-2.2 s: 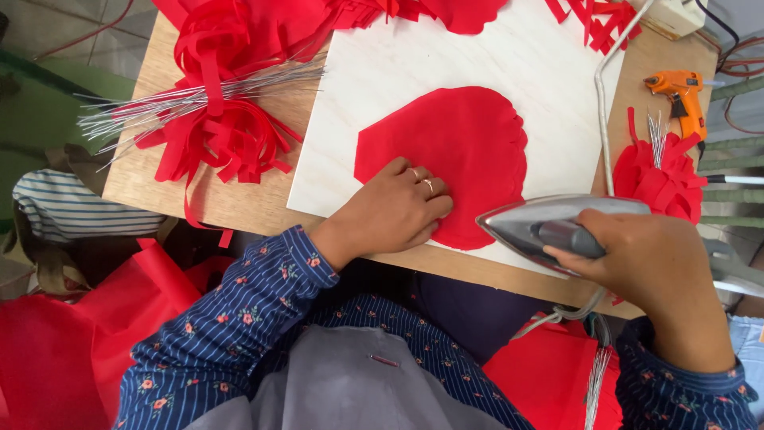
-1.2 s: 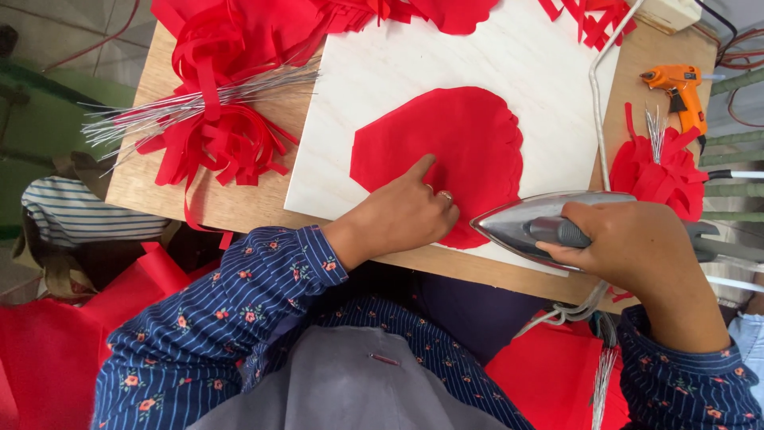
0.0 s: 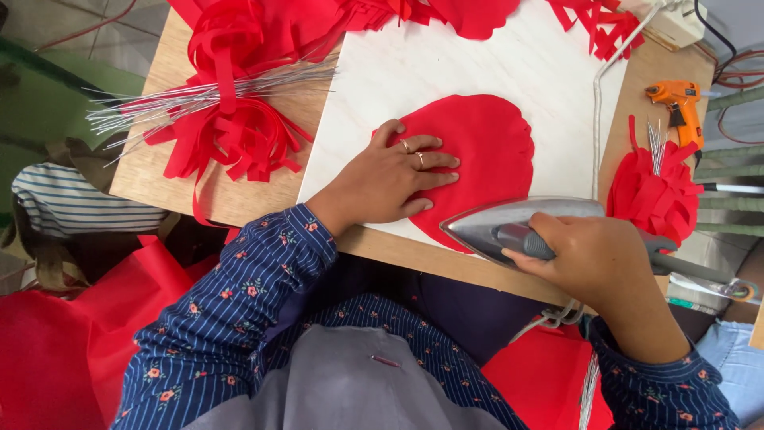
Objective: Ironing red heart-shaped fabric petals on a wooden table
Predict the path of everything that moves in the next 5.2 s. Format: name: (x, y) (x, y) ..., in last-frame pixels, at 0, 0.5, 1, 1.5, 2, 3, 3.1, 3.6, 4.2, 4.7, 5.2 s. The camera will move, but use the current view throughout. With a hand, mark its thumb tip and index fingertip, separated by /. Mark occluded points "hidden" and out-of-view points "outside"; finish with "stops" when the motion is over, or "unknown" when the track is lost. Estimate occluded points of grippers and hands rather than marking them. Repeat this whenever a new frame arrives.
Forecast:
grey electric clothes iron: (521, 234) (533, 248) (513, 235) (517, 230) (586, 218) (592, 173) (545, 158) (539, 137) (531, 145) (541, 136) (543, 129)
left hand: (431, 201)/(455, 179) (432, 198)/(455, 172) (432, 182)/(454, 175) (430, 182)/(456, 173) (430, 189)/(442, 148) (446, 218)/(426, 150) (444, 219)/(441, 167) (440, 217)/(436, 165) stops
right hand: (511, 254)/(551, 242) (525, 268)/(559, 258) (505, 257)/(538, 246) (509, 249)/(540, 232) (586, 221)/(629, 221) (585, 155)/(627, 161) (536, 139)/(580, 143) (529, 118)/(575, 123) (517, 136)/(572, 136) (529, 124)/(575, 123) (530, 115)/(582, 110)

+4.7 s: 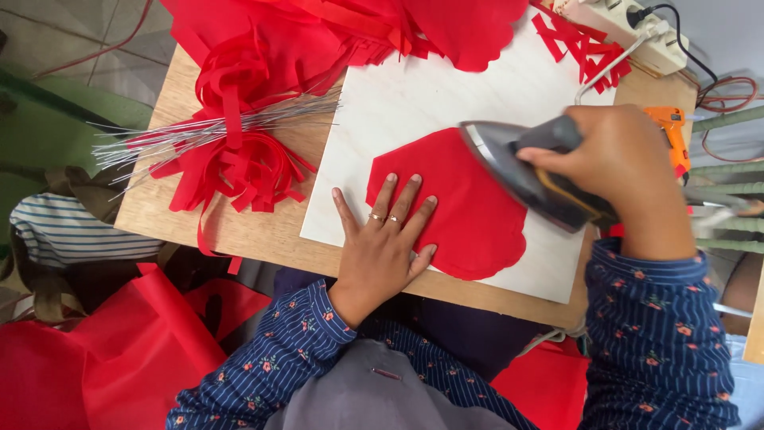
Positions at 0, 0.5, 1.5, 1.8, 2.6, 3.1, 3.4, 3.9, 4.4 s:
grey electric clothes iron: (535, 166) (537, 158) (507, 184) (554, 170) (450, 163) (484, 172) (455, 203) (458, 201) (540, 183)
left hand: (435, 244)/(434, 197) (436, 243)/(433, 196) (417, 272)/(415, 232) (415, 274)/(417, 237) (434, 315)/(460, 278) (412, 282)/(415, 272) (403, 268)/(412, 252) (404, 216)/(371, 163) (413, 216)/(374, 160)
right hand: (523, 155)/(566, 155) (523, 144)/(572, 141) (494, 171)/(531, 169) (545, 150)/(599, 165) (441, 168)/(467, 140) (469, 164)/(519, 150) (446, 197)/(479, 180) (450, 197)/(486, 179) (525, 159)/(571, 167)

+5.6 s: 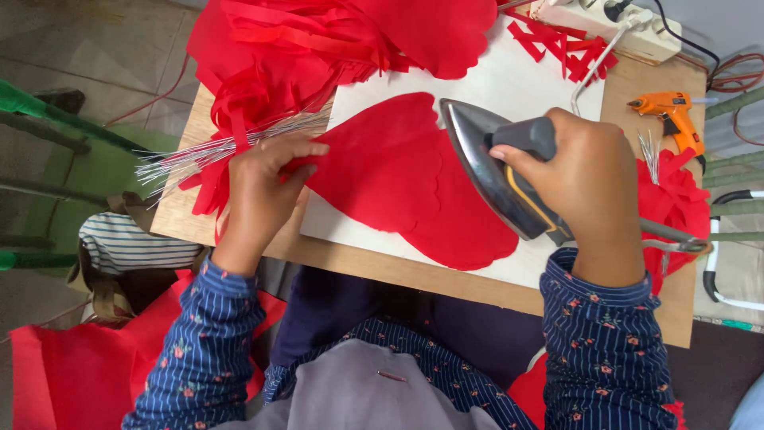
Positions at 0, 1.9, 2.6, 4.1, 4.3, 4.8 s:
grey electric clothes iron: (507, 161) (514, 220) (489, 184) (455, 226) (459, 232) (488, 265)
red heart-shaped fabric petal: (382, 161) hidden (427, 35) stops
right hand: (494, 150)/(544, 151) (506, 232)/(541, 220) (479, 183)/(518, 166) (443, 245)/(466, 223) (443, 255)/(473, 236) (481, 293)/(503, 267)

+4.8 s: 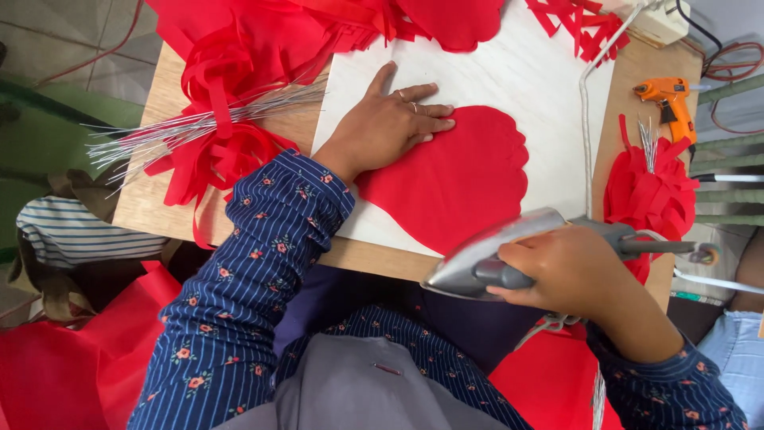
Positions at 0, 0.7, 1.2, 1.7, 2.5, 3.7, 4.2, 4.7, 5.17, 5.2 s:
grey electric clothes iron: (501, 259) (480, 218) (505, 241) (482, 221) (498, 190) (461, 167) (475, 120) (529, 94) (626, 112) (629, 112)
left hand: (430, 129)/(454, 124) (428, 124)/(453, 114) (427, 127)/(453, 113) (427, 128)/(453, 114) (427, 132)/(455, 114) (450, 290)/(473, 256) (448, 291)/(470, 255) (421, 226)/(434, 210) (384, 176)/(379, 153) (384, 174)/(379, 155)
right hand: (494, 288)/(517, 262) (474, 243)/(497, 221) (500, 265)/(520, 238) (467, 249)/(496, 228) (471, 217)/(479, 194) (434, 181)/(456, 157) (444, 109)/(475, 90) (516, 80)/(566, 85) (629, 104)/(662, 124) (630, 105)/(663, 125)

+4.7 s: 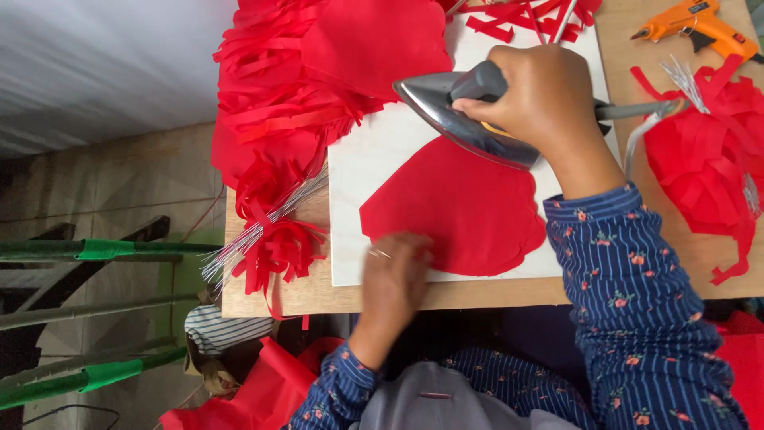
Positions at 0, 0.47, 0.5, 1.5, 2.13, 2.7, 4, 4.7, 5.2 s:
grey electric clothes iron: (477, 110) (562, 88) (566, 87) (571, 86) (576, 85) (577, 84) (509, 124) (450, 223) (493, 257)
red heart-shaped fabric petal: (456, 205) (459, 205) (460, 204) (339, 80) (347, 47) (397, 7) (383, 46) stops
left hand: (423, 256)/(427, 240) (391, 222)/(380, 206) (390, 221)/(380, 208) (307, 2)/(350, 4) outside outside (348, 255)/(355, 241) (412, 177)/(427, 157) (413, 178)/(427, 156)
right hand: (459, 104)/(507, 87) (559, 82)/(610, 81) (561, 81)/(612, 82) (572, 86)/(618, 88) (578, 86)/(623, 84) (584, 87)/(626, 85) (496, 137)/(524, 112) (429, 249)/(431, 224) (479, 293)/(478, 260)

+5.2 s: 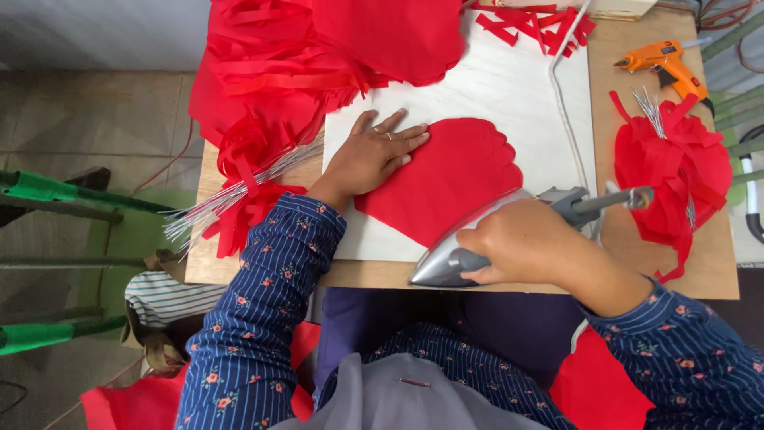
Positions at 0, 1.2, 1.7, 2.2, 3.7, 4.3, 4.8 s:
grey electric clothes iron: (483, 242) (484, 231) (475, 223) (527, 185) (493, 135) (612, 114) (623, 135)
left hand: (411, 159)/(427, 140) (411, 161)/(427, 142) (411, 160)/(426, 141) (326, 158)/(349, 173) (444, 251)/(447, 240) (374, 194)/(359, 186) (383, 192)/(373, 181)
right hand: (468, 274)/(468, 244) (467, 250)/(472, 220) (459, 253)/(464, 222) (509, 185)/(550, 178) (477, 124)/(508, 106) (624, 107)/(656, 124) (638, 134)/(664, 148)

